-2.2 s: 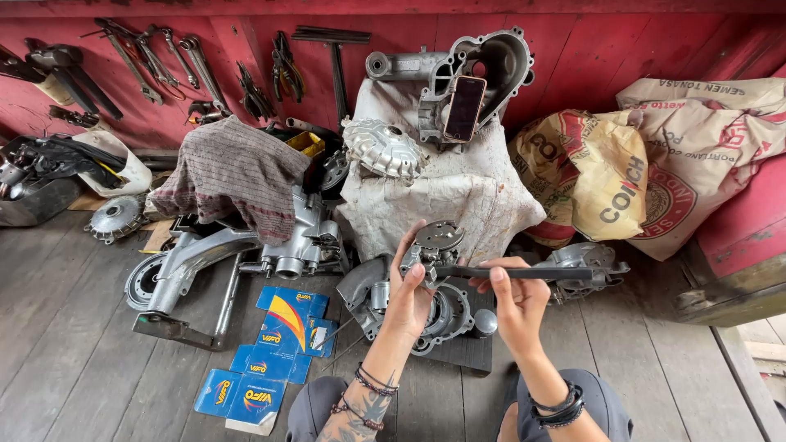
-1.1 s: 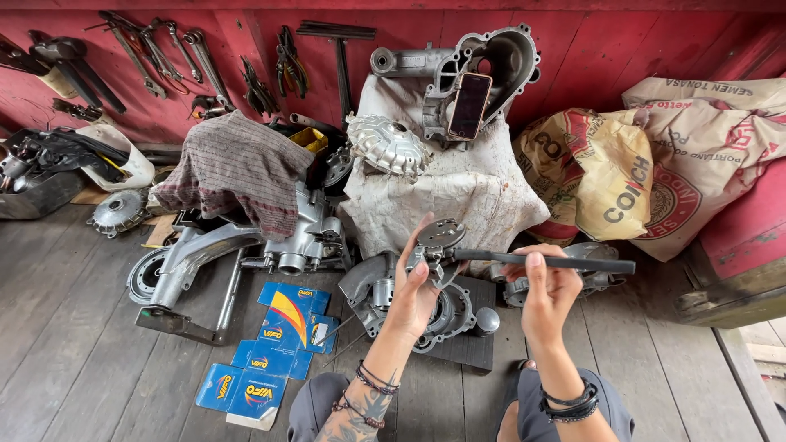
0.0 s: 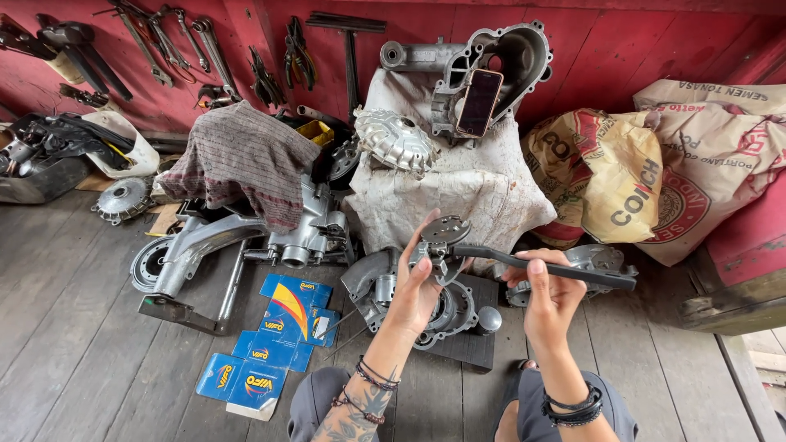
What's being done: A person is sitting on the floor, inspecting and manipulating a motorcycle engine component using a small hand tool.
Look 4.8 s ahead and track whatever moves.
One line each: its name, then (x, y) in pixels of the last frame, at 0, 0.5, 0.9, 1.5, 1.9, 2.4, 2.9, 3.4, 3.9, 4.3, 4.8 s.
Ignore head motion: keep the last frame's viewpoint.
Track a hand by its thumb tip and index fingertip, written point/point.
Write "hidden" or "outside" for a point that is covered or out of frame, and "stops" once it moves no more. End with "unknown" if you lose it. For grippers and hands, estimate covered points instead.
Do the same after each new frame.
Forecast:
black-handled wire brush: (540, 265) (541, 262) (549, 258) (524, 271) (530, 278) (543, 275) (537, 289) (522, 295) (535, 285) (534, 288) (539, 291)
left hand: (425, 258)/(437, 212) (431, 261)/(443, 216) (431, 261)/(444, 216) (419, 253)/(433, 213) (434, 257)/(443, 218) (432, 254)/(444, 216) (439, 256)/(443, 217) (434, 250)/(436, 215) (430, 253)/(440, 217) (418, 249)/(439, 218) (444, 258)/(447, 225)
right hand: (536, 258)/(519, 259) (538, 255)/(516, 257) (549, 251)/(527, 253) (516, 263)/(497, 266) (506, 270)/(490, 269) (526, 266)/(509, 264) (511, 277)/(499, 273) (490, 278)/(482, 276) (516, 271)/(503, 271) (520, 278)/(504, 276) (508, 276)/(495, 276)

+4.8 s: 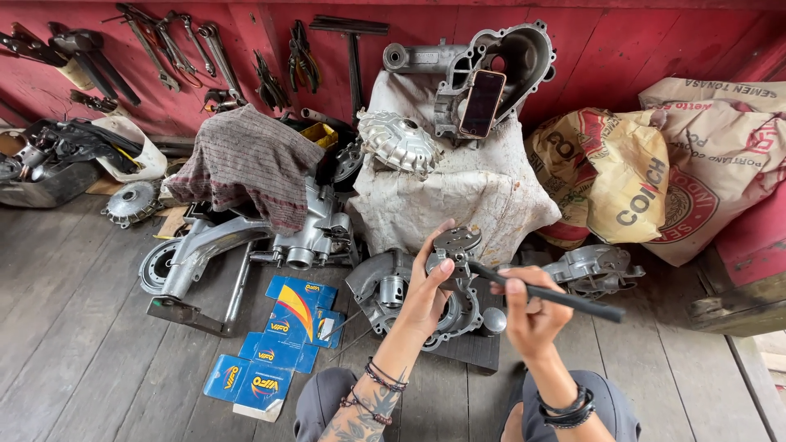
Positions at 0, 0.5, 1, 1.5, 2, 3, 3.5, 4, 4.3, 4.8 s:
black-handled wire brush: (542, 292) (544, 287) (520, 301) (536, 291) (530, 292) (552, 302) (535, 306) (520, 312) (527, 304) (518, 305)
left hand: (447, 259)/(450, 226) (444, 256)/(451, 226) (441, 254)/(447, 220) (432, 248)/(450, 226) (435, 243)/(460, 228) (425, 241)/(463, 231) (425, 244)/(463, 229) (427, 246)/(466, 230) (434, 249)/(468, 232) (424, 244)/(460, 228)
right hand: (511, 277)/(498, 277) (515, 275)/(499, 276) (485, 286)/(483, 279) (514, 282)/(498, 275) (508, 285)/(489, 280) (527, 288)/(525, 283) (515, 296)/(505, 291) (487, 297)/(484, 292) (497, 290)/(494, 284) (487, 292)/(486, 286)

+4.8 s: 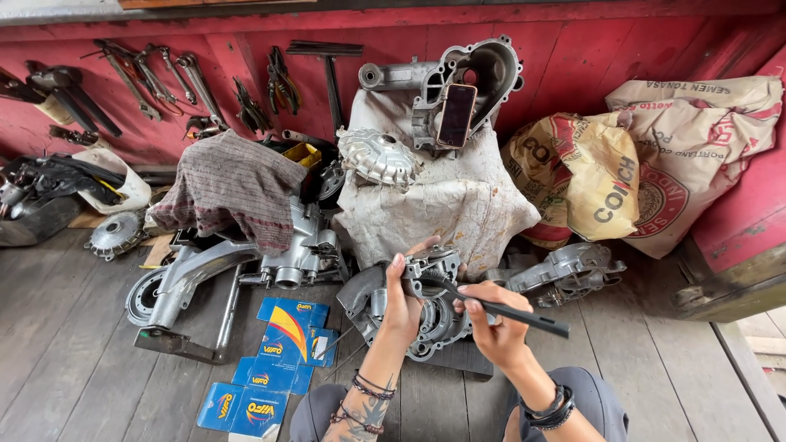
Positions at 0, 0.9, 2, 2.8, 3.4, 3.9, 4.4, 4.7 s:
metal gear selector box: (430, 273) (431, 271) (433, 272) (417, 267) (411, 266) (412, 272) (422, 276) (425, 274)
black-handled wire brush: (495, 308) (517, 282) (506, 292) (566, 257) (468, 269) (475, 276) (487, 278) (481, 281)
left hand: (401, 255)/(436, 238) (398, 253)/(435, 239) (399, 253)/(436, 238) (373, 248)/(424, 231) (353, 248)/(417, 226) (363, 256)/(422, 232) (373, 261)/(437, 238) (375, 260)/(434, 237)
right hand: (464, 298)/(463, 291) (501, 275)/(484, 277) (485, 282)/(472, 285) (550, 250)/(552, 235) (476, 291)/(476, 266) (486, 279)/(479, 276) (481, 274)/(480, 271) (475, 280)/(473, 269)

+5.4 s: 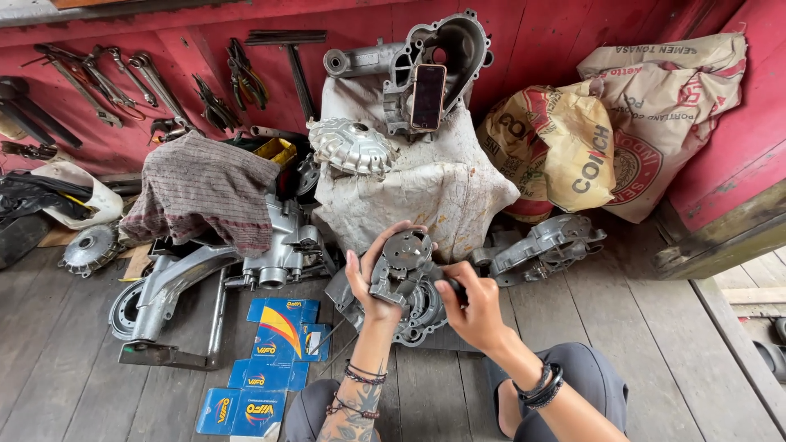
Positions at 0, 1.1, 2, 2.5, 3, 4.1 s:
left hand: (348, 251)/(412, 224) (350, 251)/(415, 225) (351, 251)/(414, 227) (352, 249)/(413, 228) (353, 250)/(415, 228) (363, 274)/(402, 234)
right hand: (440, 278)/(438, 276) (445, 274)/(444, 274) (439, 280)/(435, 278) (452, 267)/(449, 267) (435, 279)/(434, 276) (438, 287)/(436, 285)

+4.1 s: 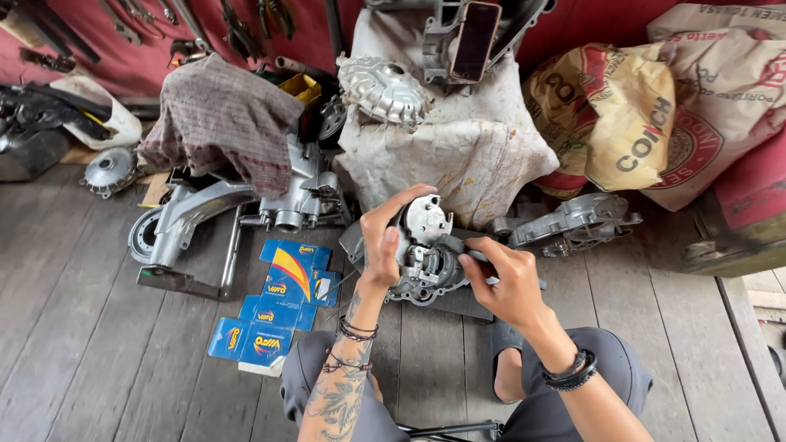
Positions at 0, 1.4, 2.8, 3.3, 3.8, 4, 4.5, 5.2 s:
metal gear selector box: (425, 233) (433, 246) (406, 227) (401, 217) (408, 217) (409, 208) (429, 239) (426, 238)
black-handled wire brush: (481, 258) (473, 254) hidden hidden hidden (477, 362) (479, 224) (452, 245)
left hand: (391, 230)/(436, 191) (417, 249)/(447, 207) (378, 213)/(418, 184) (379, 216)/(409, 186) (387, 221)/(402, 179) (394, 215)/(400, 172) (396, 218)/(435, 195) (407, 210)/(420, 218)

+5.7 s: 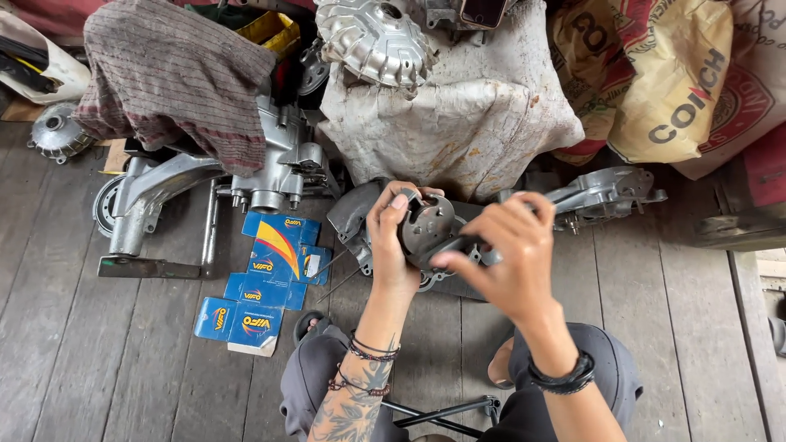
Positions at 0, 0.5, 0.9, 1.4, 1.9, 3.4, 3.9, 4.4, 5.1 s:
black-handled wire brush: (468, 239) (492, 220) (493, 224) (466, 244) (492, 227) (464, 224) stops
right hand: (425, 258)/(462, 237) (454, 229)/(490, 219) (453, 238)/(488, 220) (429, 267)/(465, 242) (457, 244)/(491, 224) (462, 224)/(467, 209) (457, 227)/(462, 233) stops

